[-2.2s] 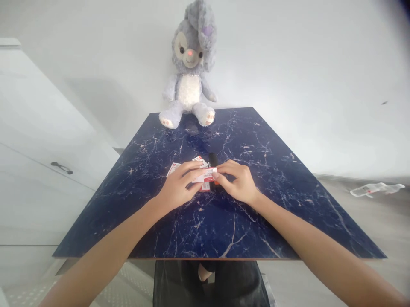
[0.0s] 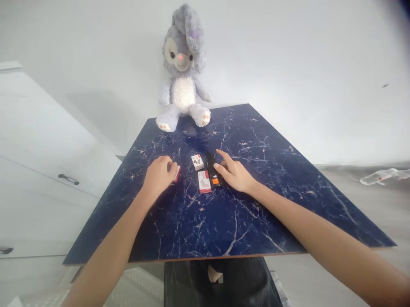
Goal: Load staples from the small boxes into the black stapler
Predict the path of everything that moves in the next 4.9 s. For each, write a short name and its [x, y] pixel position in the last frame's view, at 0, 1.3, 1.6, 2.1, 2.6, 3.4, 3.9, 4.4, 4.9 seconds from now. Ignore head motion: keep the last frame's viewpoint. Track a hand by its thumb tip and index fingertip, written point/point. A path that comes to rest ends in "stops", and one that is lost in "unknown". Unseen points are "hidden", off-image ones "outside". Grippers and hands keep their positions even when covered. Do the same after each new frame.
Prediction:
black stapler with orange tip: [213, 170] [213, 170] [213, 170] [213, 170] [213, 171] [212, 173] [211, 169] [211, 170] [219, 164]
red and white staple box: [204, 180] [204, 180] [204, 180] [204, 180] [204, 180] [203, 183] [202, 181] [203, 181] [213, 171]
red and white staple box: [176, 173] [203, 177] [205, 179] [204, 179] [204, 179] [202, 175] [201, 172] [200, 171] [208, 162]
small white box with black picture: [197, 161] [197, 161] [197, 161] [197, 161] [200, 165] [201, 162] [200, 159] [199, 159] [207, 150]
left hand: [176, 164]/[174, 167] [204, 194]/[206, 170] [205, 192]/[205, 167] [195, 169]/[198, 157] [199, 184]/[197, 158] [203, 188]/[201, 161] [202, 185]/[197, 158] [201, 187]/[201, 169] [211, 177]/[209, 165]
right hand: [217, 165]/[215, 151] [216, 166]/[214, 152] [215, 166]/[214, 152] [215, 167]/[214, 152] [216, 166]/[215, 151] [215, 189]/[208, 156] [212, 188]/[209, 155] [212, 187]/[208, 157] [220, 176]/[218, 149]

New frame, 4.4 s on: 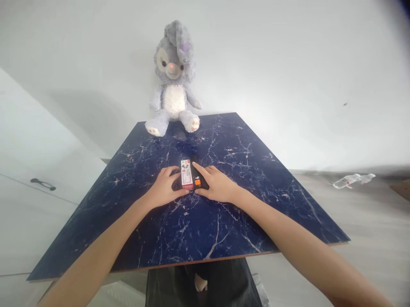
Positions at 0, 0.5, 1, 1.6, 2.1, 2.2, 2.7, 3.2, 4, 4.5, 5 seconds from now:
black stapler with orange tip: [197, 175] [205, 169] [233, 158] [261, 148] stops
red and white staple box: [188, 186] [196, 176] [225, 167] [254, 158] stops
red and white staple box: [186, 177] [194, 167] [249, 149] [252, 151] stops
small white box with black picture: [185, 165] [193, 156] [245, 143] stops
left hand: [187, 192]/[187, 174] [197, 182]/[196, 170] [253, 162]/[246, 155] [216, 183]/[218, 180] [154, 286]/[158, 281] [159, 271]/[164, 265] [188, 168]/[190, 172] [186, 166]/[190, 157] [194, 169]/[197, 164] [186, 169]/[197, 165] [187, 170]/[195, 167]
right hand: [197, 192]/[194, 163] [206, 181]/[203, 155] [259, 139]/[262, 140] [224, 155]/[220, 145] [200, 176]/[195, 173] [199, 176]/[196, 174] [197, 174]/[194, 173] [201, 169]/[195, 170] [208, 170]/[202, 171] [214, 165]/[209, 167] [213, 165]/[209, 167]

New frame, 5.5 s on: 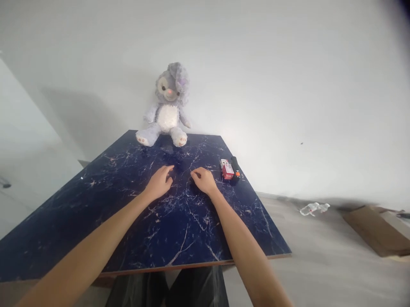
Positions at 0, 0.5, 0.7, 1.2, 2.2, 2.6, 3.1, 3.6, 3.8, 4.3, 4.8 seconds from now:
black stapler with orange tip: [236, 169] [236, 169] [236, 169] [236, 169] [236, 169] [236, 169] [236, 169] [232, 165] [231, 165] [222, 164] [213, 164]
red and white staple box: [228, 176] [228, 176] [228, 176] [228, 176] [228, 176] [228, 176] [228, 176] [228, 176] [223, 174] [214, 175] [206, 176]
red and white staple box: [227, 170] [227, 170] [227, 170] [227, 170] [227, 170] [227, 170] [227, 170] [227, 170] [224, 168] [219, 165] [207, 169]
small white box with black picture: [224, 163] [224, 163] [224, 163] [224, 163] [224, 163] [224, 163] [224, 163] [224, 163] [221, 163] [218, 162] [204, 163]
left hand: [171, 178]/[175, 167] [167, 179]/[177, 174] [169, 182]/[179, 179] [170, 181]/[179, 177] [167, 181]/[174, 165] [168, 181]/[176, 168] [170, 182]/[178, 177] [169, 179]/[176, 174] [167, 174]/[165, 163] [170, 180]/[171, 175] [128, 165]/[133, 164]
right hand: [193, 174]/[190, 175] [187, 178]/[187, 181] [187, 180]/[186, 182] [188, 181]/[185, 182] [189, 183]/[186, 184] [188, 183]/[185, 184] [218, 162]/[219, 157] [228, 166]/[233, 165] [231, 163]/[240, 160] [216, 164]/[215, 158] [215, 165]/[213, 169]

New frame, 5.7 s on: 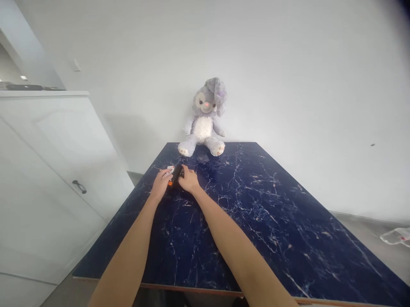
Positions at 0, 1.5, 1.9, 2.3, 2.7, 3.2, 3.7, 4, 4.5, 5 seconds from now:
black stapler with orange tip: [176, 176] [189, 183] [186, 184] [186, 182] [185, 184] stops
left hand: [170, 173]/[171, 169] [170, 183]/[169, 172] [167, 178]/[167, 176] [166, 180]/[168, 177] [164, 180]/[167, 178] [165, 180]/[167, 177] [168, 178]/[170, 175] [165, 182]/[171, 176] [171, 176]/[172, 176] [167, 169]/[170, 166]
right hand: [181, 176]/[182, 165] [200, 181]/[200, 169] [199, 185]/[195, 177] [200, 183]/[197, 178] [198, 186]/[194, 179] [199, 184]/[195, 182] [201, 185]/[197, 180] [203, 182]/[200, 175] [202, 177]/[197, 175] [206, 177]/[199, 175]

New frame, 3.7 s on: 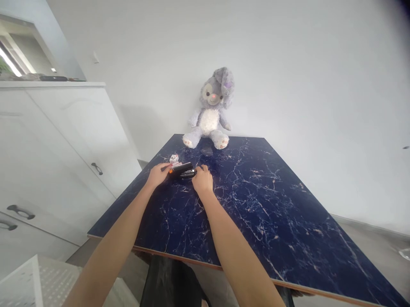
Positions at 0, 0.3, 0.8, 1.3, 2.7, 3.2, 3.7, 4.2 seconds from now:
red and white staple box: [176, 165] [175, 164] [173, 164] [173, 157] [185, 165] [183, 160] [182, 164] [185, 166]
left hand: [169, 166]/[172, 164] [167, 169]/[173, 165] [172, 164]/[174, 165] [168, 157]/[171, 155] [181, 167]/[182, 162] [177, 164]/[179, 160] [176, 163]/[176, 161] [178, 165]/[179, 162]
right hand: [199, 175]/[196, 170] [201, 172]/[199, 166] [201, 167]/[196, 165] [203, 167]/[197, 165] [199, 163]/[197, 159] [205, 161]/[204, 160] [202, 161]/[201, 161] [199, 163]/[197, 162]

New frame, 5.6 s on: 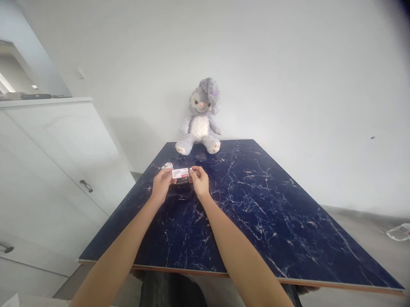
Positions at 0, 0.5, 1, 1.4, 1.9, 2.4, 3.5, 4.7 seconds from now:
red and white staple box: [181, 174] [183, 171] [163, 171] [164, 173] [165, 175] [166, 178] hidden hidden
left hand: [175, 172]/[174, 170] [179, 174]/[176, 170] [158, 170]/[156, 171] [171, 181]/[175, 173] [178, 185]/[178, 174] [169, 180]/[168, 176] [179, 180]/[181, 177] [181, 180]/[180, 180]
right hand: [192, 170]/[191, 169] [192, 170]/[188, 167] [196, 176]/[201, 167] [194, 182]/[202, 168] [186, 184]/[189, 169] [194, 180]/[195, 171] [194, 178]/[192, 173] [195, 176]/[197, 168]

